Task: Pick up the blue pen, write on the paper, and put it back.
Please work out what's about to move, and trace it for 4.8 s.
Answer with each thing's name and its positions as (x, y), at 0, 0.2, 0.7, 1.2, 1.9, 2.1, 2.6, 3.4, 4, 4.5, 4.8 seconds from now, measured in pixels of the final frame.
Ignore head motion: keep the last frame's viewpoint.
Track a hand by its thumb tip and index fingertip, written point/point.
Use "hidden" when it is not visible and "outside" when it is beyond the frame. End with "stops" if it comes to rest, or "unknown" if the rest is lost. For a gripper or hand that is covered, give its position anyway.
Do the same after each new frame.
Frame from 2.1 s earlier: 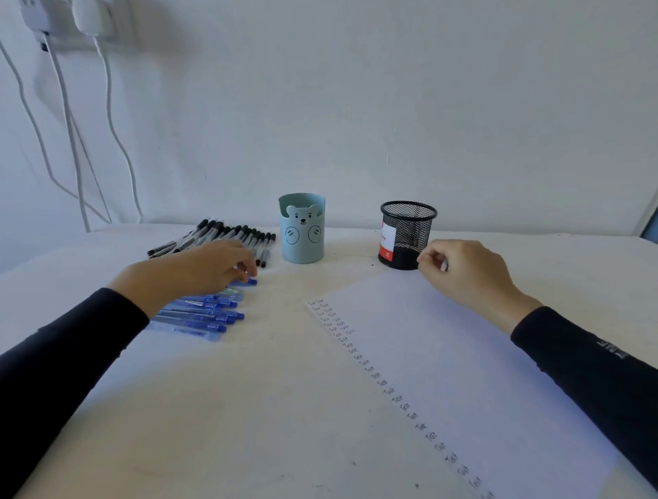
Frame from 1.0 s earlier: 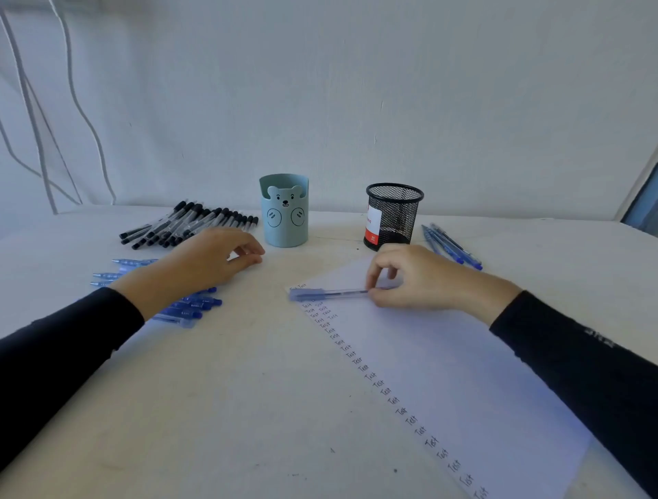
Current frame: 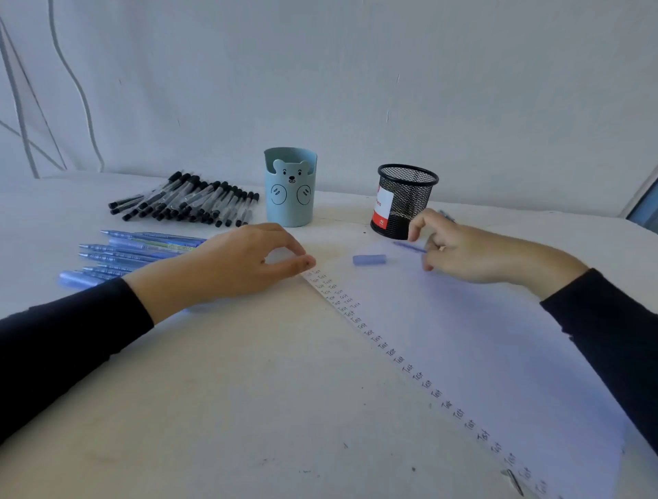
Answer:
light blue ballpoint pen: (432, 252) (422, 206) (415, 268) (394, 295) (365, 251) (364, 253) (365, 249) (367, 248) (373, 239) (413, 267) (406, 251)
left hand: (313, 260)/(306, 257) (313, 275)/(308, 254) (301, 265)/(303, 254) (302, 280)/(303, 252) (304, 280)/(304, 251) (304, 281)/(303, 251) (305, 281)/(303, 251) (305, 280)/(305, 250) (305, 280)/(303, 252) (298, 280)/(303, 252) (298, 280)/(304, 251)
right hand: (429, 255)/(412, 247) (410, 228)/(389, 217) (366, 278)/(367, 285) (350, 276)/(335, 273) (314, 274)/(347, 280) (312, 273)/(345, 283) (316, 270)/(343, 283) (322, 271)/(347, 282) (318, 253)/(342, 269) (414, 239)/(378, 235) (391, 252)/(374, 239)

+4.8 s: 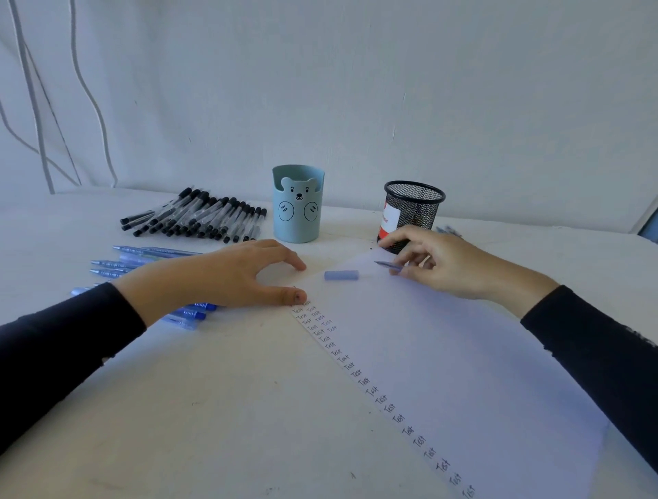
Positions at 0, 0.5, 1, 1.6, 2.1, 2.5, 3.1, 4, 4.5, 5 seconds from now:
light blue ballpoint pen: (413, 270) (386, 276) (401, 242) (472, 241) (448, 248) (449, 244) (459, 251) stops
translucent blue pen cap: (341, 275) (341, 275) (381, 205) (466, 211) (434, 238) (441, 233) (447, 234) stops
blue retractable pen: hidden hidden hidden hidden hidden hidden hidden (309, 286) (351, 253) (425, 266)
left hand: (305, 298)/(311, 268) (306, 297)/(311, 268) (306, 299)/(311, 269) (307, 298)/(312, 269) (308, 299)/(314, 269) (306, 299)/(313, 270) (259, 247)/(265, 246) (328, 287)/(335, 286) (268, 235)/(271, 235) (303, 293)/(307, 269)
right hand: (398, 269)/(381, 256) (390, 272)/(363, 256) (396, 225)/(382, 218) (468, 218)/(466, 218) (439, 239)/(437, 251) (453, 245)/(441, 225) (401, 250)/(399, 260) (392, 265)/(381, 266) (381, 230)/(381, 236) (421, 196)/(396, 207)

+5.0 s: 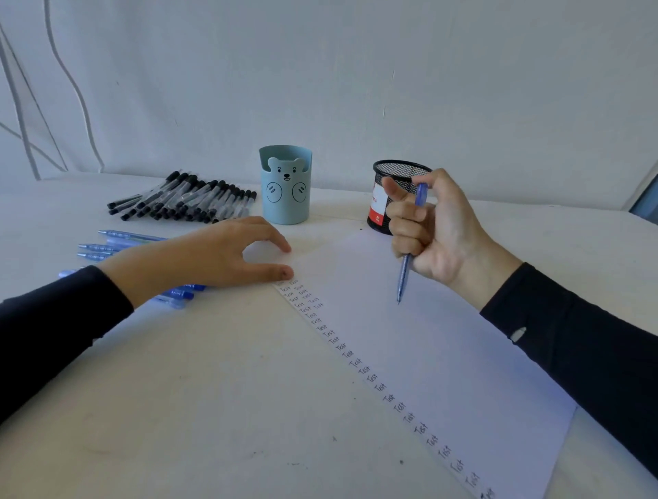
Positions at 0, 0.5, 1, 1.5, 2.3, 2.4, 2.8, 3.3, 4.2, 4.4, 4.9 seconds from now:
blue retractable pen: (410, 243) (353, 234) (368, 250) (359, 252) (358, 253) (361, 251) (360, 252) (362, 252) (372, 224) (380, 206) (462, 149)
right hand: (406, 173)/(381, 185) (344, 218)/(316, 236) (315, 260)/(325, 273) (311, 270)/(339, 287) (313, 275)/(342, 286) (314, 271)/(342, 284) (314, 273)/(339, 287) (318, 271)/(343, 284) (361, 190)/(338, 205) (381, 175)/(362, 176) (462, 135)/(453, 143)

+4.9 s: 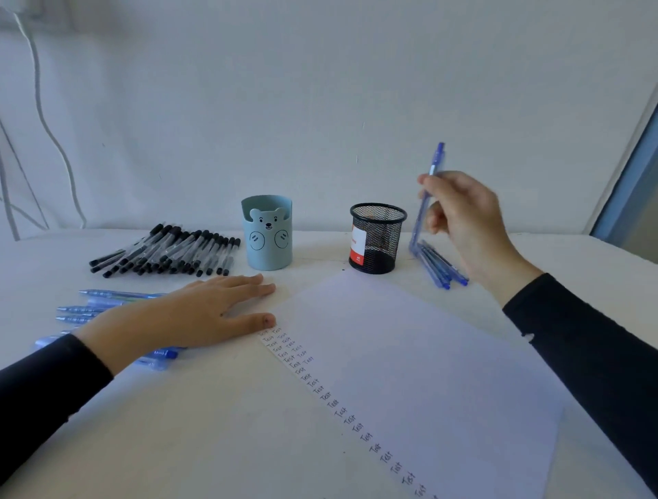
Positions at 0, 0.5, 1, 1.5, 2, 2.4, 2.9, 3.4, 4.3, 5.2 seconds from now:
blue retractable pen: (427, 198) (424, 260) (428, 259) (426, 262) stops
clear-barrel blue ballpoint pen: hidden hidden hidden hidden (149, 301) (270, 326) (262, 336) (306, 326) (401, 284) (353, 296)
translucent blue pen cap: hidden hidden hidden hidden hidden hidden (221, 341) (268, 329) (328, 310) (328, 310)
left hand: (269, 320)/(277, 286) (269, 320)/(280, 288) (269, 321)/(281, 288) (202, 294)/(203, 291) (204, 317)/(208, 312) (315, 324)/(317, 316) (222, 276)/(227, 275) (255, 296)/(253, 296) (265, 317)/(264, 286) (263, 317)/(264, 285)
right hand: (426, 183)/(420, 190) (429, 262)/(433, 278) (420, 265)/(416, 245) (371, 278)/(365, 283) (366, 292)/(355, 294) (369, 291)/(358, 296) (281, 343)/(278, 331) (286, 328)/(277, 319) (388, 268)/(360, 261) (299, 328)/(331, 346)

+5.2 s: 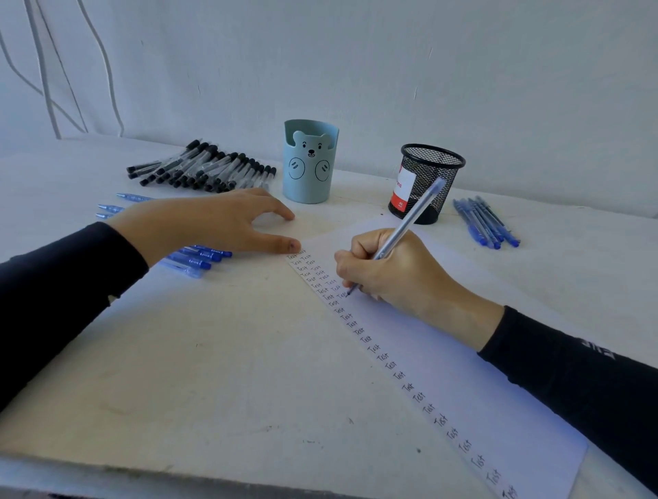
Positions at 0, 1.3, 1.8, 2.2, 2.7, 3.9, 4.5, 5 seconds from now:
clear-barrel blue ballpoint pen: (398, 236) (393, 239) (395, 236) (394, 237) (460, 188) (400, 244) (449, 197) (500, 197)
translucent blue pen cap: (365, 249) (365, 249) (365, 249) (365, 249) (365, 249) (365, 251) (451, 145) (501, 159)
right hand: (334, 261)/(366, 284) (335, 271)/(364, 287) (339, 266)/(368, 284) (338, 269)/(366, 285) (435, 208)/(411, 175) (399, 241)/(364, 223) (461, 152)/(443, 184) (493, 182)/(492, 177)

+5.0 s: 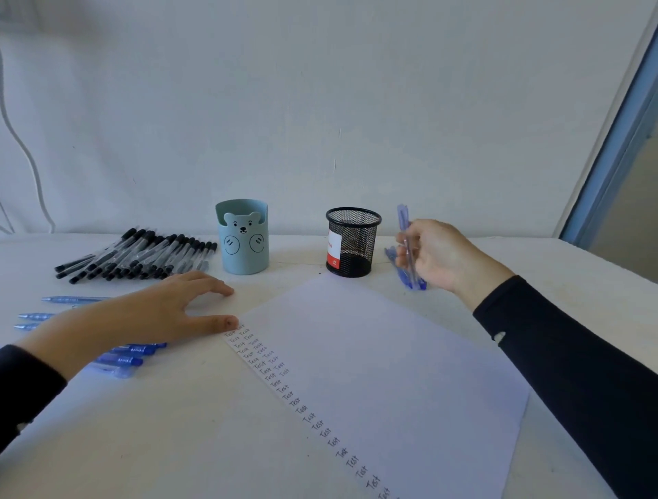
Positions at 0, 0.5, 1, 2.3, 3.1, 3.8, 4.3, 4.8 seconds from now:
clear-barrel blue ballpoint pen: (409, 248) (395, 267) (401, 265) (395, 276) stops
translucent blue pen cap: (403, 217) (382, 258) (390, 253) (380, 261) stops
green pen: hidden hidden hidden (256, 331) (332, 267) (327, 306) (318, 311) (320, 309)
left hand: (232, 325)/(239, 294) (232, 326)/(239, 295) (233, 326)/(241, 293) (278, 331)/(280, 324) (234, 300)/(236, 290) (234, 327)/(244, 298) stops
right hand: (404, 235)/(401, 232) (402, 264)/(411, 276) (391, 265)/(388, 248) (340, 289)/(334, 295) (337, 249)/(358, 251) (262, 334)/(292, 348) (263, 345)/(301, 357) (268, 345)/(305, 356)

